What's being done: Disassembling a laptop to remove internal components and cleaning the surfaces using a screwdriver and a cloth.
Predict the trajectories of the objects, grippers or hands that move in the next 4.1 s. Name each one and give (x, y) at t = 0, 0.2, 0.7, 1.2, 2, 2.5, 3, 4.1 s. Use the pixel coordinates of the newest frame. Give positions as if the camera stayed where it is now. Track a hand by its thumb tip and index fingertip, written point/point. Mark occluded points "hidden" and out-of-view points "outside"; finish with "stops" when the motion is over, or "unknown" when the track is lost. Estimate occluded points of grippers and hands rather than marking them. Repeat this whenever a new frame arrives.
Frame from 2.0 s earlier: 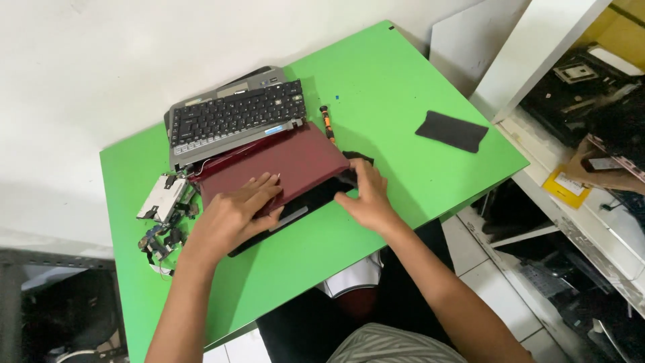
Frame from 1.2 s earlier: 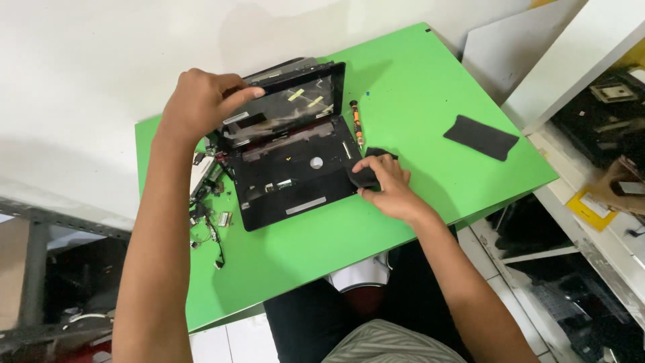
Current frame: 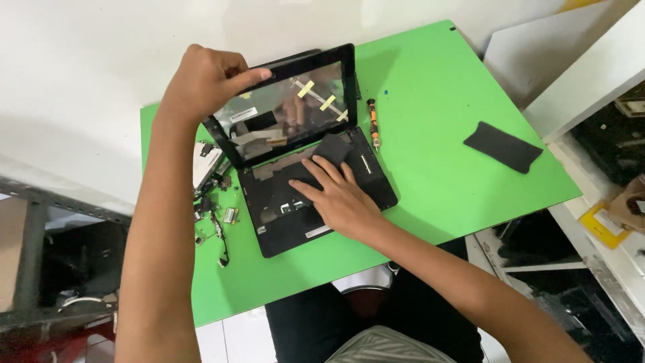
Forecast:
dark grey cleaning cloth: (332, 152) (330, 151) (349, 104) (251, 97) (279, 90) (258, 86) (272, 84) (275, 87)
left hand: (267, 74)/(231, 90) (266, 70)/(240, 72) (213, 127)/(202, 106) (214, 135)/(202, 105) (214, 134)/(197, 104) (212, 133)/(199, 104) (215, 138)/(205, 111) (210, 138)/(191, 109)
right hand: (321, 200)/(293, 182) (319, 200)/(294, 181) (351, 120)/(351, 87) (267, 110)/(243, 87) (266, 111)/(258, 83) (243, 111)/(232, 82) (257, 110)/(242, 81) (263, 113)/(249, 85)

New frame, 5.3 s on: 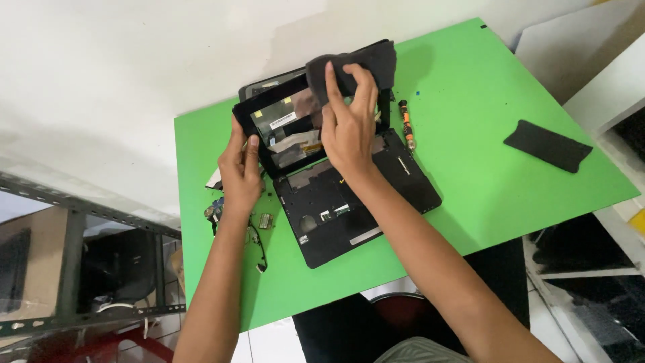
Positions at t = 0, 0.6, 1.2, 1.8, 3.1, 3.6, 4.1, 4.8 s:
dark grey cleaning cloth: (351, 73) (340, 81) (319, 85) (311, 90) (271, 135) (261, 127) (301, 156) (437, 64)
left hand: (253, 138)/(235, 110) (251, 139)/(237, 110) (254, 143)/(240, 118) (252, 141)/(239, 113) (219, 136)/(240, 111) (224, 139)/(238, 114) (260, 140)/(234, 106) (258, 144)/(236, 114)
right hand: (337, 96)/(327, 64) (320, 103)/(316, 76) (302, 111)/(293, 81) (299, 117)/(288, 88) (274, 169)/(255, 149) (265, 156)/(247, 138) (312, 180)/(301, 171) (430, 100)/(412, 79)

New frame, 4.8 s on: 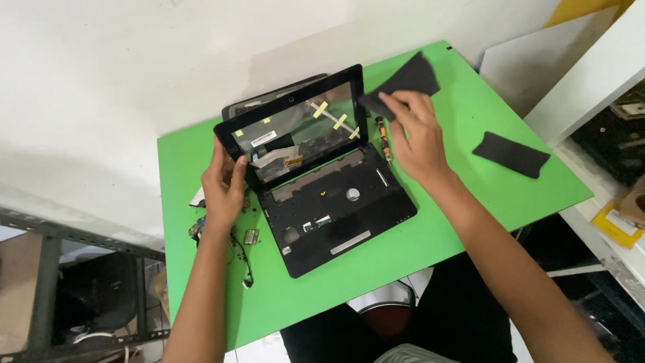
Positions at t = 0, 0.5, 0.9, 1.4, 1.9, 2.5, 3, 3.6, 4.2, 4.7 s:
dark grey cleaning cloth: (403, 85) (378, 105) (383, 62) (380, 115) (381, 62) (387, 92) (353, 86) (339, 98) (350, 115) (367, 118)
left hand: (239, 162)/(217, 134) (239, 165)/(216, 136) (239, 167)/(216, 136) (242, 168)/(220, 138) (242, 160)/(218, 128) (237, 167)/(213, 137) (239, 165)/(217, 133) (238, 162)/(218, 134) (242, 160)/(214, 130) (252, 160)/(207, 135)
right hand: (399, 117)/(381, 98) (374, 134)/(363, 119) (375, 91)/(364, 69) (374, 143)/(365, 129) (372, 77)/(361, 69) (378, 110)/(373, 89) (336, 112)/(330, 85) (316, 129)/(318, 94) (363, 134)/(346, 115) (384, 124)/(383, 115)

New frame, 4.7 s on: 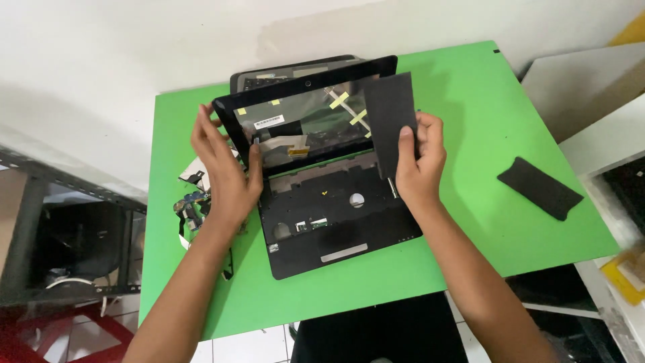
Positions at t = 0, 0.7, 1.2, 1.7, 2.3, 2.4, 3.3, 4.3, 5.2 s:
dark grey cleaning cloth: (390, 119) (370, 143) (360, 162) (341, 194) (341, 192) (341, 194) (341, 192) (350, 184) (347, 185)
left hand: (252, 144)/(203, 109) (322, 199)/(321, 198) (320, 196)/(317, 196) (309, 194)/(305, 190) stops
right hand: (408, 130)/(409, 119) (380, 158)/(366, 124) (366, 163)/(348, 140) (331, 195)/(330, 191) (329, 190)/(330, 188) (328, 193)/(330, 192) (329, 190)/(330, 190) (338, 180)/(339, 179) (334, 184)/(334, 181)

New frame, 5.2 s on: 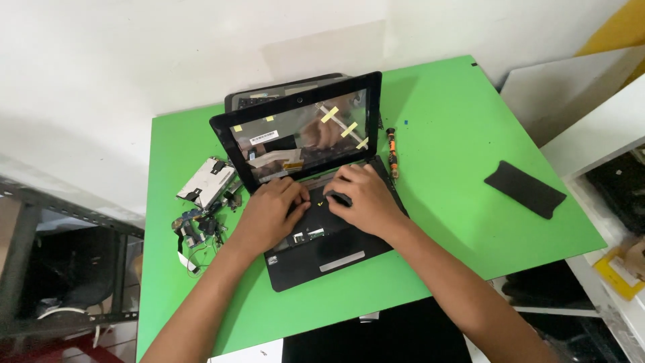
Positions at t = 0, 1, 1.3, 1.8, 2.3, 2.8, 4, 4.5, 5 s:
dark grey cleaning cloth: (341, 197) (339, 198) (342, 193) (345, 184) (356, 174) (352, 190) (336, 201) (342, 190) (334, 213)
left hand: (307, 207)/(301, 204) (315, 212)/(309, 191) (326, 229)/(308, 189) (324, 229)/(307, 190) (316, 212)/(303, 195) (302, 203)/(299, 194) stops
right hand: (328, 196)/(328, 193) (326, 200)/(327, 193) (328, 194)/(325, 183) (336, 185)/(329, 173) (349, 176)/(341, 166) (346, 192)/(341, 186) (324, 205)/(321, 191) (338, 194)/(325, 176) (321, 216)/(317, 211)

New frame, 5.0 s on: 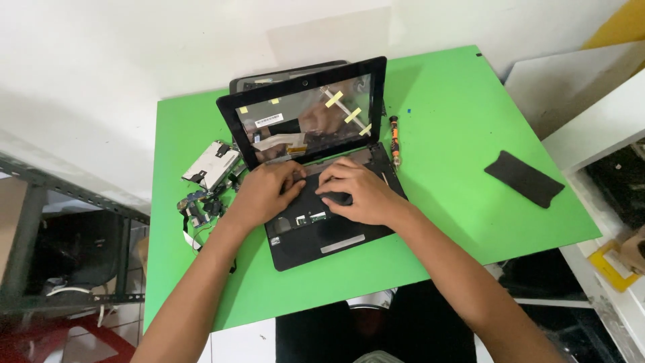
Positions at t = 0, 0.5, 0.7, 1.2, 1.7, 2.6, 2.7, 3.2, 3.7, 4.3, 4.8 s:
dark grey cleaning cloth: (338, 197) (336, 190) (338, 186) (335, 186) (335, 193) (379, 204) (372, 221) (315, 240) (377, 222) (377, 174) (362, 223)
left hand: (302, 186)/(302, 176) (300, 186)/(301, 178) (301, 188)/(300, 178) (300, 186)/(301, 176) (300, 187)/(301, 177) (351, 250)/(348, 194) (348, 248)/(342, 188) (310, 186)/(324, 190) (309, 184)/(321, 192) (322, 205)/(323, 190) (324, 203)/(325, 189)
right hand: (324, 199)/(320, 194) (331, 193)/(326, 184) (332, 187)/(329, 181) (331, 188)/(327, 180) (328, 197)/(326, 188) (373, 205)/(368, 193) (365, 220)/(357, 209) (296, 270)/(281, 242) (362, 229)/(363, 199) (367, 187)/(373, 161) (346, 241)/(343, 211)

